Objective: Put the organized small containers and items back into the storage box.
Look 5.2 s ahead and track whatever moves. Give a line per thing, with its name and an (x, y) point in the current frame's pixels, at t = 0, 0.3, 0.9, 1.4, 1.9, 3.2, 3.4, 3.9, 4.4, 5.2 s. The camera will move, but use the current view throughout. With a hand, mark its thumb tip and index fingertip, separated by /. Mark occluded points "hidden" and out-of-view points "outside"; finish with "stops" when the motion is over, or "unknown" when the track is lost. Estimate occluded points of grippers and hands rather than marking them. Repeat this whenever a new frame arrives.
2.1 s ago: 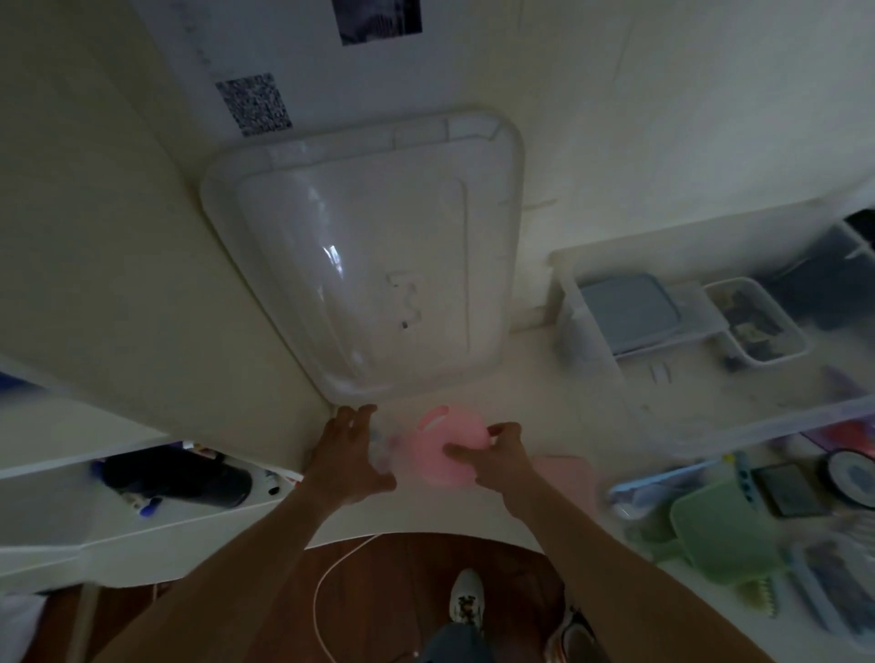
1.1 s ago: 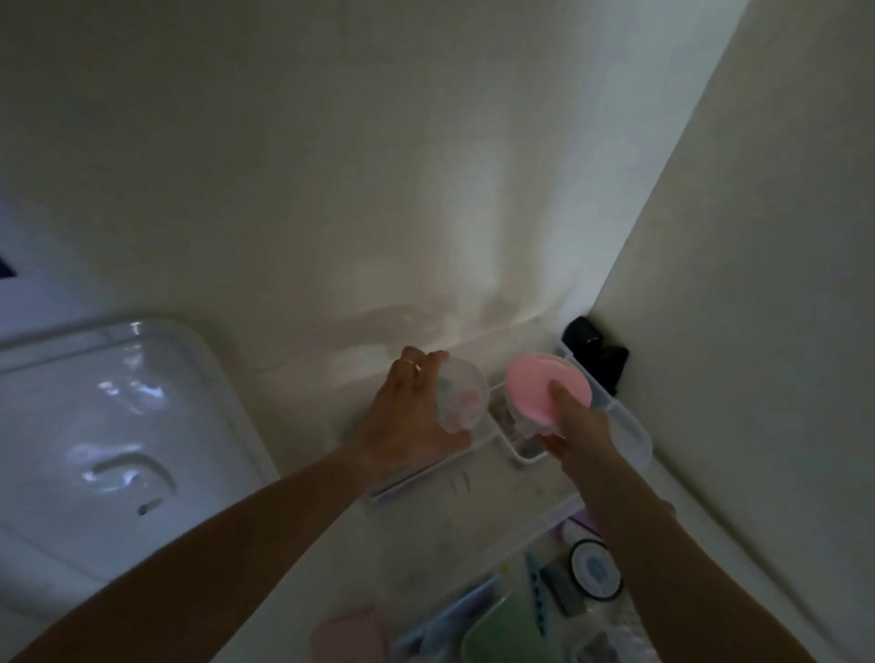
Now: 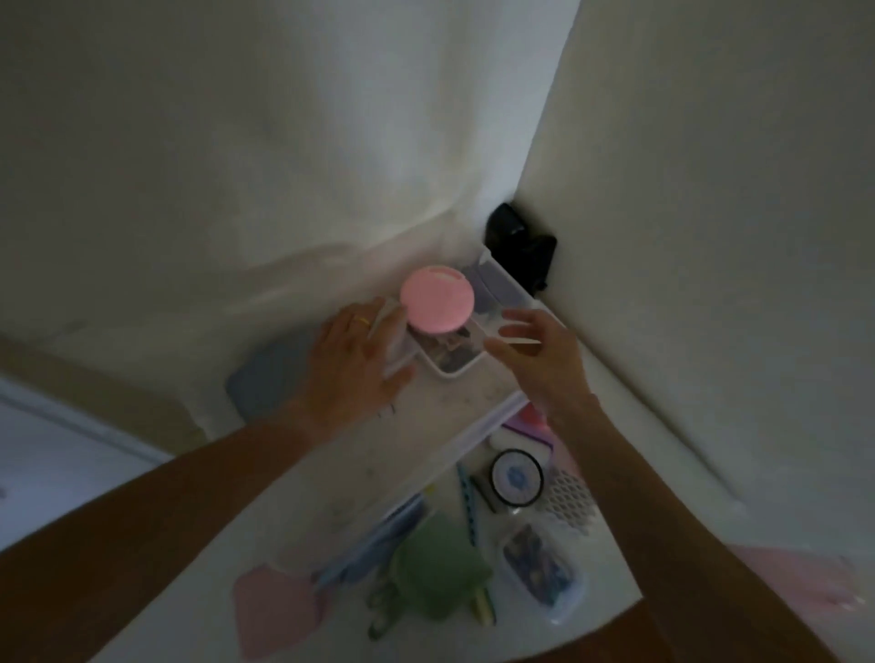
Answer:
black-rimmed round tin with flat gray case: (515, 477) (515, 477) (531, 462) (501, 336) (492, 364) (501, 365) stops
clear box of colorful clips: (540, 567) (540, 567) (540, 567) (540, 567) (540, 567) (539, 580) (564, 548) (399, 392) (266, 371) (250, 372)
left hand: (411, 362)/(396, 305) (445, 463)/(447, 394) (415, 494)/(413, 442) (448, 384)/(445, 350) (455, 388)/(472, 365) (485, 542)/(494, 496) (530, 547)/(518, 497) (380, 400)/(377, 398) (237, 391)/(227, 366) (263, 606)/(254, 598)
right hand: (485, 340)/(503, 321) (532, 457)/(550, 438) (503, 485)/(532, 442) (479, 358)/(513, 316) (498, 362)/(502, 343) (538, 589)/(571, 588) (577, 572)/(596, 564) (404, 406)/(423, 412) (255, 392)/(258, 408) (420, 556)/(429, 548)

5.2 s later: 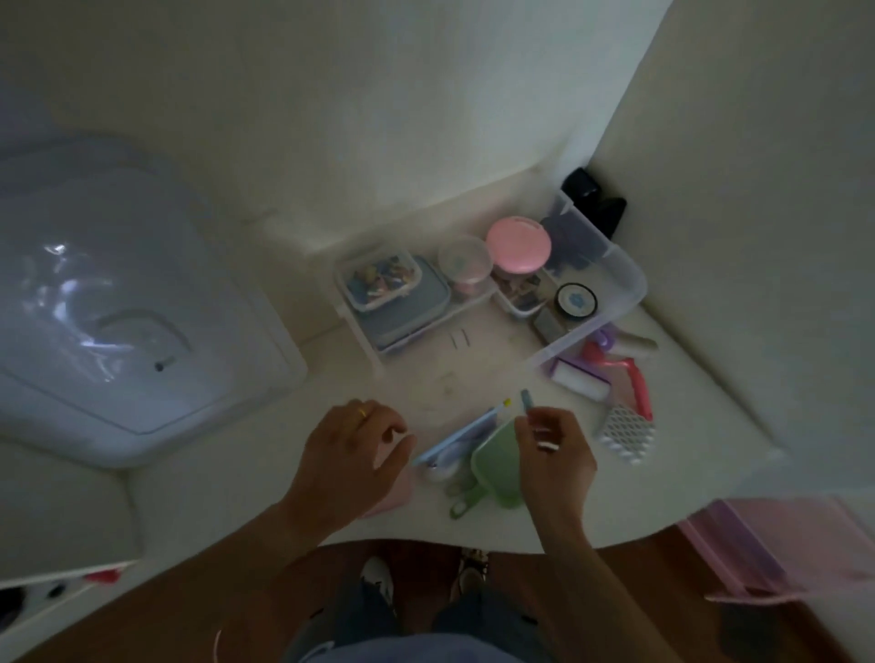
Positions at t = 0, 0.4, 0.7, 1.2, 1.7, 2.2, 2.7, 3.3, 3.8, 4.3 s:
blue zip bag with spoons: (457, 444) (457, 444) (461, 440) (459, 441) (513, 374) (487, 287) (494, 236) (500, 224) stops
pink square zip case: (394, 485) (394, 485) (394, 485) (394, 485) (394, 485) (394, 485) (394, 485) (394, 485) (394, 485) (369, 479)
small green dustpan: (499, 466) (506, 458) (506, 453) (520, 452) (514, 463) stops
left hand: (406, 435)/(397, 431) (434, 466)/(418, 431) (436, 455)/(432, 451) (432, 454)/(429, 456) (447, 390)/(447, 383) (447, 271)/(440, 255) (479, 250)/(470, 237) (489, 266)/(491, 223) (324, 421)/(318, 391) (352, 485)/(340, 460)
right hand: (524, 419)/(531, 414) (489, 474)/(522, 470) (488, 477)/(515, 460) (488, 476)/(493, 460) (547, 415)/(556, 375) (539, 284)/(533, 285) (532, 230)/(536, 228) (507, 259)/(515, 223) (406, 461)/(417, 466) (383, 487)/(400, 475)

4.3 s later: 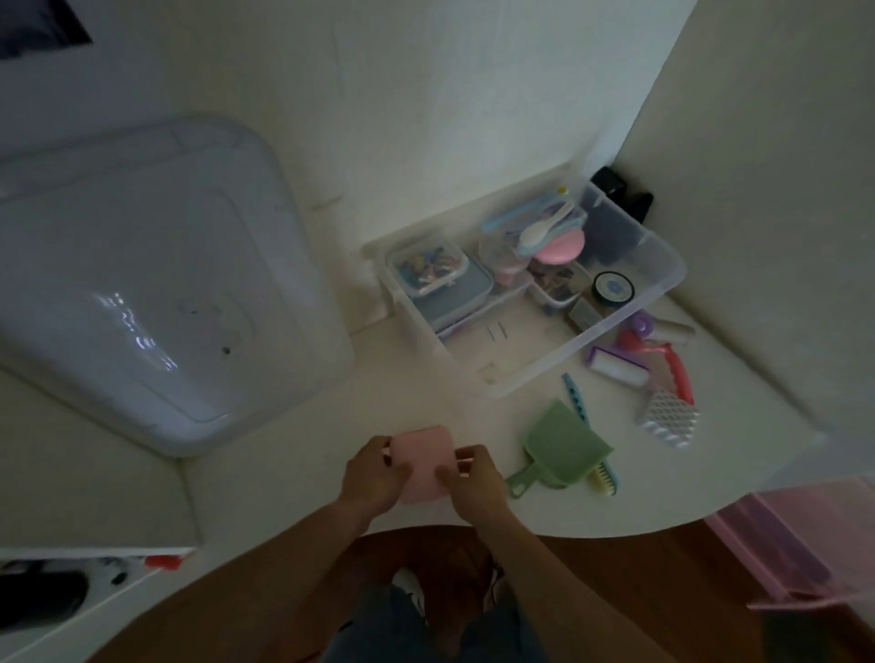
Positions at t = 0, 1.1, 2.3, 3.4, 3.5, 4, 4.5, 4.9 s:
pink square zip case: (424, 462) (519, 285) (568, 248) (564, 242) (570, 236) (532, 260) (487, 347) (480, 368)
left hand: (410, 466)/(394, 445) (524, 278)/(512, 257) (562, 214)/(543, 213) (550, 223)/(538, 237) (555, 216)/(545, 243) (522, 257)/(516, 261) (449, 308)/(445, 323) (448, 343)/(442, 343)
right hand: (441, 467)/(455, 457) (545, 281)/(532, 278) (623, 244)/(624, 245) (582, 299)/(577, 298) (557, 305)/(550, 302) (570, 277)/(576, 276) (506, 349)/(515, 345) (486, 361)/(484, 358)

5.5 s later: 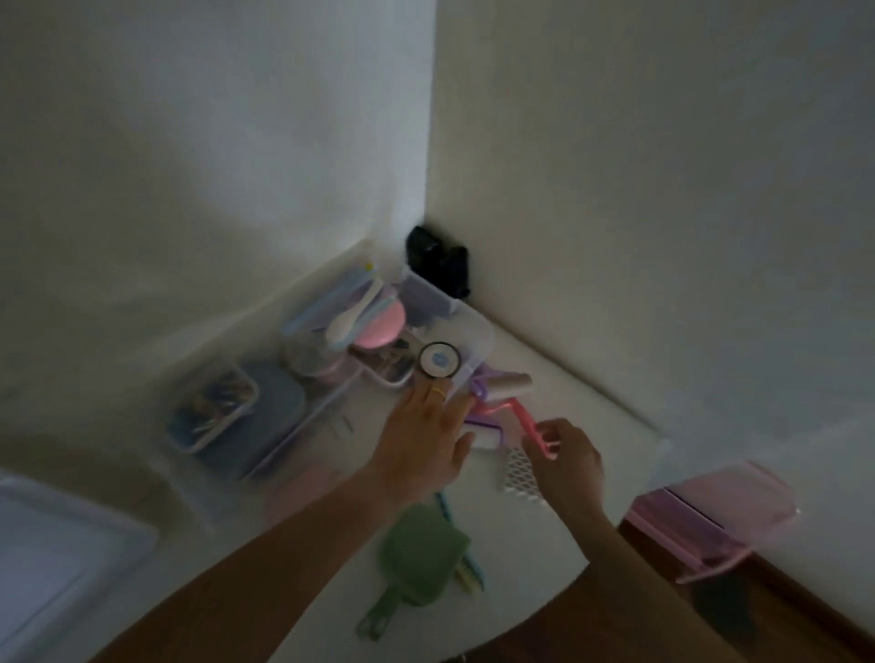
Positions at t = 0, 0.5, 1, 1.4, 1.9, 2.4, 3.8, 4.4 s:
white lattice tray: (521, 473) (527, 474) (454, 376) (281, 487) (290, 518) (301, 506) stops
red lint roller: (511, 411) (511, 411) (511, 411) (511, 411) (511, 411) (511, 411) (561, 420) (562, 392)
purple lint roller with white roll: (481, 433) (481, 433) (481, 433) (481, 433) (481, 433) (481, 433) (498, 424) (540, 448)
left hand: (468, 437)/(464, 396) (519, 485)/(518, 474) (408, 372)/(414, 357) (222, 469)/(240, 475) (253, 486)/(269, 470) (419, 442)/(420, 413) (512, 443)/(497, 405) (536, 473)/(540, 421)
right hand: (525, 438)/(535, 429) (536, 479)/(546, 479) (479, 369)/(488, 352) (310, 460)/(318, 449) (298, 507)/(308, 488) (490, 411)/(488, 404) (581, 445)/(581, 443) (574, 445)/(573, 415)

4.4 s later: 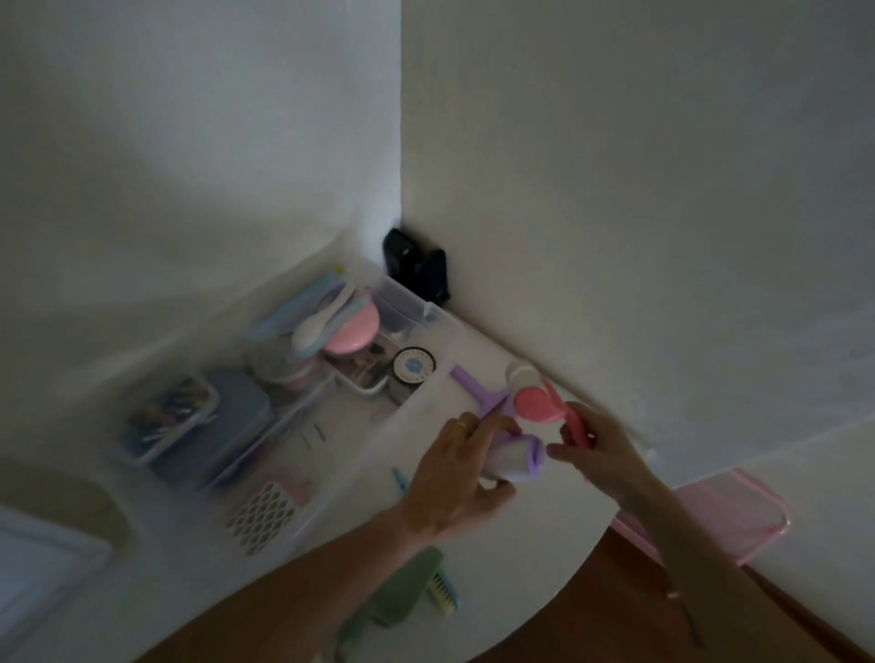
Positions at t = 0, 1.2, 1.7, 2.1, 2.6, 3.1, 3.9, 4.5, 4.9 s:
red lint roller: (537, 399) (335, 392) (343, 420) (322, 461) (327, 461) (323, 454) stops
purple lint roller with white roll: (513, 458) (333, 459) (319, 472) (302, 493) (302, 493) (302, 487) (301, 476) stops
purple lint roller with brown roll: (487, 399) (487, 399) (487, 399) (487, 399) (487, 399) (487, 399) (487, 399) (501, 403) (495, 438)
blue dotted brush: (440, 588) (440, 588) (440, 588) (440, 588) (440, 588) (440, 588) (415, 515) (464, 426) (468, 424)
left hand: (507, 485)/(512, 430) (322, 458)/(337, 432) (292, 454)/(290, 438) (278, 468)/(275, 455) (294, 460)/(276, 452) (316, 443)/(307, 427) (402, 541)/(403, 519) (472, 471)/(458, 456) (465, 462)/(459, 448)
right hand: (549, 455)/(548, 423) (366, 393)/(357, 380) (361, 413)/(364, 408) (355, 426)/(334, 431) (352, 425)/(347, 413) (386, 393)/(384, 389) (418, 539)/(428, 515) (483, 420)/(484, 424) (503, 477)/(494, 444)

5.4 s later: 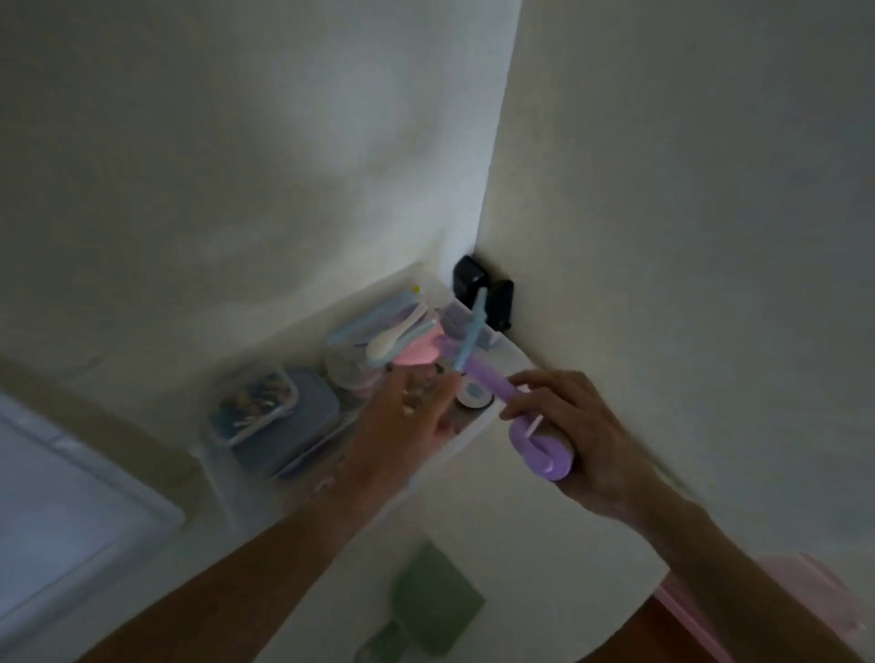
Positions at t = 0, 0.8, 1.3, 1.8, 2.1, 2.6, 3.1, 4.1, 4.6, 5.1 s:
purple lint roller with brown roll: (535, 436) (401, 406) (390, 388) (379, 382) (382, 447) (388, 460) (389, 466) (389, 435) (392, 399) (347, 391)
blue dotted brush: (469, 340) (320, 419) (336, 421) (368, 418) (330, 416) (365, 446) (370, 426) (354, 412) (334, 392) (313, 388)
left hand: (454, 375)/(445, 381) (346, 442)/(316, 458) (358, 456)/(358, 442) (400, 457)/(383, 447) (334, 445)/(320, 441) (361, 469)/(363, 442) (365, 466)/(352, 431) (356, 466)/(364, 443) (348, 421)/(320, 438) (311, 413)/(298, 431)
right hand: (517, 440)/(510, 413) (416, 410)/(416, 402) (388, 382)/(417, 364) (375, 424)/(383, 394) (430, 434)/(405, 417) (417, 430)/(412, 435) (410, 434)/(417, 435) (412, 442)/(418, 438) (366, 431)/(369, 430) (369, 412)/(378, 407)

